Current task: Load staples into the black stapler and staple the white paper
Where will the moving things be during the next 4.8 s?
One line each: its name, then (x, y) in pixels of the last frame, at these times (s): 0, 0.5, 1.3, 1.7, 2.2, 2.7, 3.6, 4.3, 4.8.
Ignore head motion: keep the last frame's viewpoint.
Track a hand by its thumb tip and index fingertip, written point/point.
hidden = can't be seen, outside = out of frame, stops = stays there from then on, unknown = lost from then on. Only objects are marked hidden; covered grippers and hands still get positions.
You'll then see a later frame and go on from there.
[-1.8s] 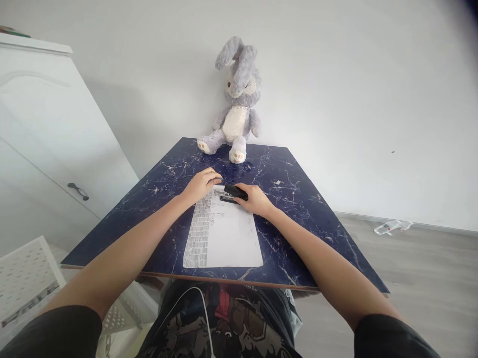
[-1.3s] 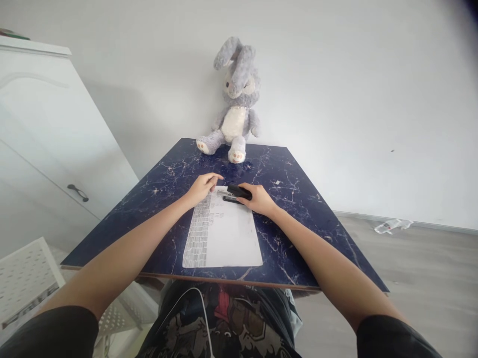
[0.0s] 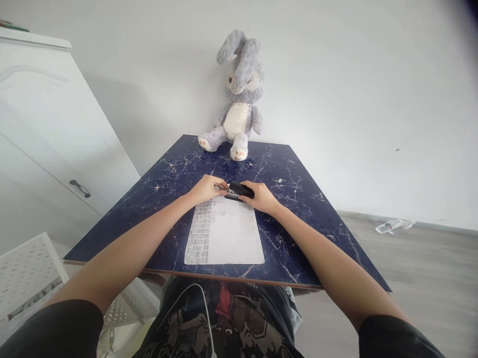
black stapler: (240, 191) (240, 191) (240, 191) (239, 190) (240, 190) (242, 193) (242, 193) (267, 182) (265, 188)
left hand: (228, 194)/(229, 190) (229, 193)/(229, 189) (229, 194)/(229, 189) (228, 194)/(227, 190) (222, 195)/(226, 189) (222, 195)/(224, 195) (229, 194)/(232, 189) (232, 200)/(237, 187) (231, 204)/(241, 194)
right hand: (242, 196)/(238, 188) (242, 197)/(238, 188) (242, 197)/(238, 188) (242, 197)/(238, 188) (242, 197)/(238, 188) (243, 198)/(240, 189) (242, 199)/(240, 190) (266, 186)/(265, 180) (263, 192)/(260, 187)

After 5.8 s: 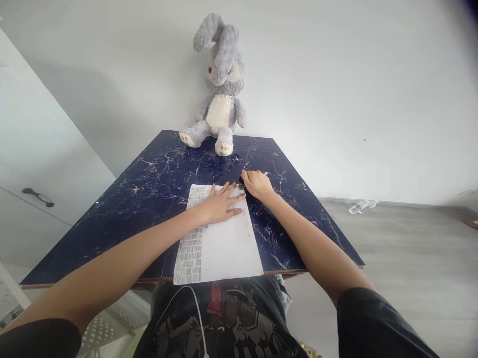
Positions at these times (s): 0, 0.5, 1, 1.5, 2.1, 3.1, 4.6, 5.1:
black stapler: (246, 183) (245, 184) (244, 183) (252, 185) (251, 182) (221, 192) (228, 188) (189, 186)
white paper: (218, 233) (217, 232) (217, 232) (217, 232) (217, 232) (217, 232) (217, 232) (168, 221)
right hand: (244, 170)/(246, 183) (242, 173)/(245, 184) (242, 173)/(245, 184) (238, 178)/(242, 183) (248, 169)/(253, 179) (222, 198)/(223, 196) (220, 176)/(213, 169) (183, 167)/(178, 160)

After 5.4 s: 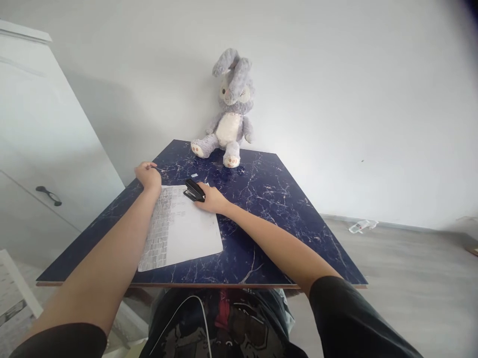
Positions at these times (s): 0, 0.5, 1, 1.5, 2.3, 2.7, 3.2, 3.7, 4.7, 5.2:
black stapler: (196, 191) (239, 194) (240, 196) (242, 197) (240, 196) (236, 199) (235, 200) (236, 200) (236, 198) (234, 194)
white paper: (181, 226) (230, 223) (238, 226) (238, 226) (231, 223) stops
right hand: (195, 202)/(192, 188) (242, 205)/(238, 195) (243, 203)/(239, 191) (256, 198)/(245, 191) (247, 205)/(242, 193) (244, 207)/(239, 195) (249, 196)/(241, 192) (251, 200)/(241, 193) (242, 201)/(237, 195) (247, 197)/(236, 194)

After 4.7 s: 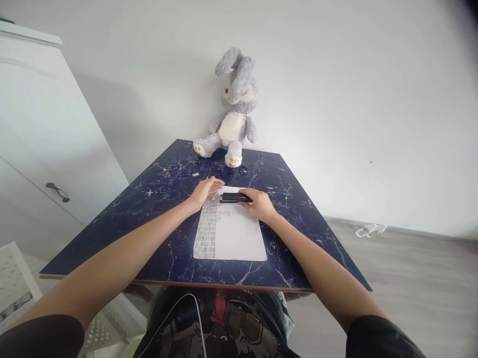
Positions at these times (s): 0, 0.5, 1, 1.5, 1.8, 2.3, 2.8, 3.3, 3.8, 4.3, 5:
black stapler: (236, 198) (234, 194) (260, 178) (238, 195) (233, 205) (239, 208) (233, 205) (233, 205) (233, 204) (240, 198) (240, 198)
left hand: (218, 175)/(223, 184) (223, 191)/(222, 187) (221, 205)/(221, 205) (219, 173)/(217, 177) (233, 193)/(231, 190) (239, 200)/(230, 201) (197, 184)/(202, 181) (198, 185)/(201, 184) (218, 184)/(216, 182) (227, 199)/(227, 186) (229, 199)/(227, 187)
right hand: (242, 201)/(237, 195) (246, 197)/(235, 194) (260, 185)/(262, 181) (239, 201)/(242, 198) (236, 210)/(238, 202) (239, 201)/(237, 198) (267, 189)/(270, 189) (268, 184)/(268, 183) (235, 208)/(232, 194) (241, 202)/(241, 196) (242, 203)/(241, 197)

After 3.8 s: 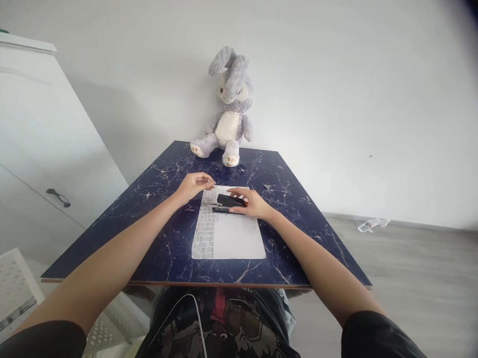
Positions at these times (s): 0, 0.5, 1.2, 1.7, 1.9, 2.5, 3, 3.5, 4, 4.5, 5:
black stapler: (232, 203) (238, 197) (238, 197) (238, 197) (238, 197) (239, 197) (239, 197) (239, 196) (235, 206) (264, 185) (257, 193)
white paper: (228, 223) (228, 223) (228, 223) (228, 223) (228, 223) (228, 223) (228, 223) (228, 223) (228, 223) (226, 227) (218, 241)
left hand: (215, 184)/(213, 182) (224, 198)/(224, 186) (226, 198)/(224, 187) (227, 198)/(224, 187) (226, 198)/(224, 187) (220, 199)/(219, 188) (222, 200)/(219, 190) (218, 201)/(218, 192) (228, 218)/(231, 197) (227, 204)/(225, 200) (235, 215)/(240, 204)
right hand: (233, 207)/(229, 194) (238, 201)/(238, 195) (239, 202)/(239, 196) (239, 201)/(239, 196) (239, 202)/(239, 196) (239, 202)/(238, 195) (239, 202)/(238, 195) (239, 201)/(238, 195) (232, 211)/(230, 202) (265, 187)/(267, 182) (257, 197)/(252, 191)

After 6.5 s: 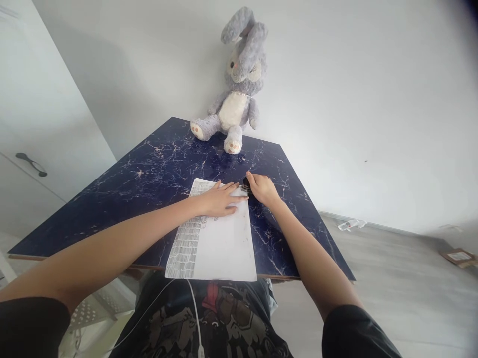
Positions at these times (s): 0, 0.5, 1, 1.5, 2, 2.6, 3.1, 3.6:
black stapler: (249, 184) (248, 184) (248, 184) (252, 186) (258, 183) (223, 199) (244, 196) (244, 196)
white paper: (214, 230) (214, 230) (214, 230) (214, 230) (214, 230) (214, 230) (232, 224) (232, 223)
left hand: (238, 210)/(249, 199) (237, 211)/(248, 200) (238, 211)/(248, 200) (237, 209)/(245, 201) (237, 210)/(247, 198) (212, 169)/(215, 174) (216, 174)/(219, 178) (218, 174)/(221, 176)
right hand: (248, 172)/(249, 186) (245, 176)/(247, 186) (246, 176)/(248, 187) (243, 179)/(246, 185) (257, 188)/(260, 181) (223, 203)/(225, 198) (245, 179)/(243, 181) (268, 182)/(268, 179)

